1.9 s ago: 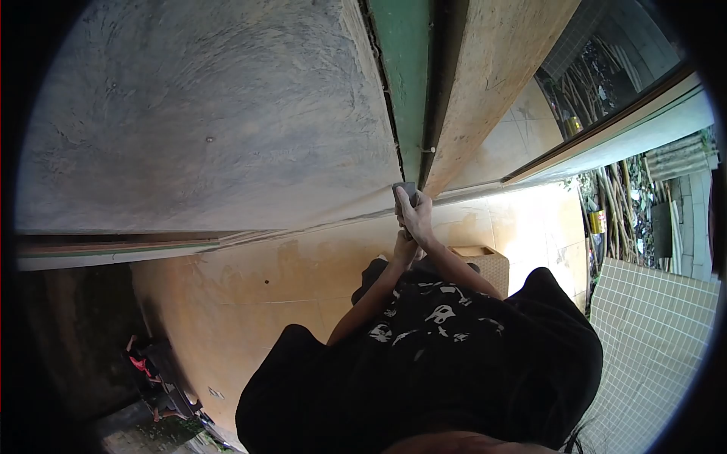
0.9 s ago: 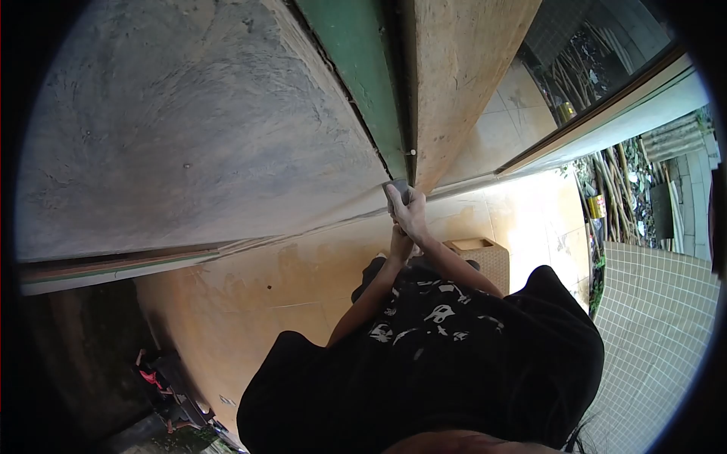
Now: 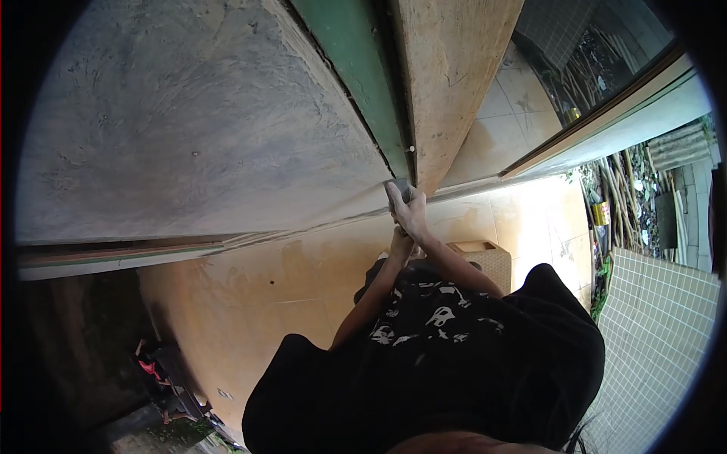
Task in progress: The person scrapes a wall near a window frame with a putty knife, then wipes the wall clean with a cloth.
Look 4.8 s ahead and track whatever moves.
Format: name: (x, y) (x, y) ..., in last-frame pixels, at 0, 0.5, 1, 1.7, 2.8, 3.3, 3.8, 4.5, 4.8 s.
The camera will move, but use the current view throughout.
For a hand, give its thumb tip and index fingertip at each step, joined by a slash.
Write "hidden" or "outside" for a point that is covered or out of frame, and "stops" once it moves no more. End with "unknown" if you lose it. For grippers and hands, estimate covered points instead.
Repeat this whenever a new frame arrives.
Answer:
metal putty knife: (400, 200) (395, 198) (400, 210) (401, 206) (400, 204) (403, 207) (398, 210) (373, 243) (329, 246)
left hand: (417, 220)/(416, 230) (418, 220)/(419, 230) (421, 230)/(419, 241) (419, 225)/(416, 236) (421, 223)/(418, 228) (421, 228)/(419, 234) (417, 224)/(412, 227) (370, 266)/(376, 268) (332, 271)/(340, 270)
right hand: (391, 186)/(394, 204) (384, 188)/(390, 205) (395, 196)/(393, 207) (395, 194)/(393, 203) (392, 189)/(390, 200) (397, 192)/(395, 206) (393, 208)/(393, 213) (379, 244)/(374, 258) (328, 263)/(332, 260)

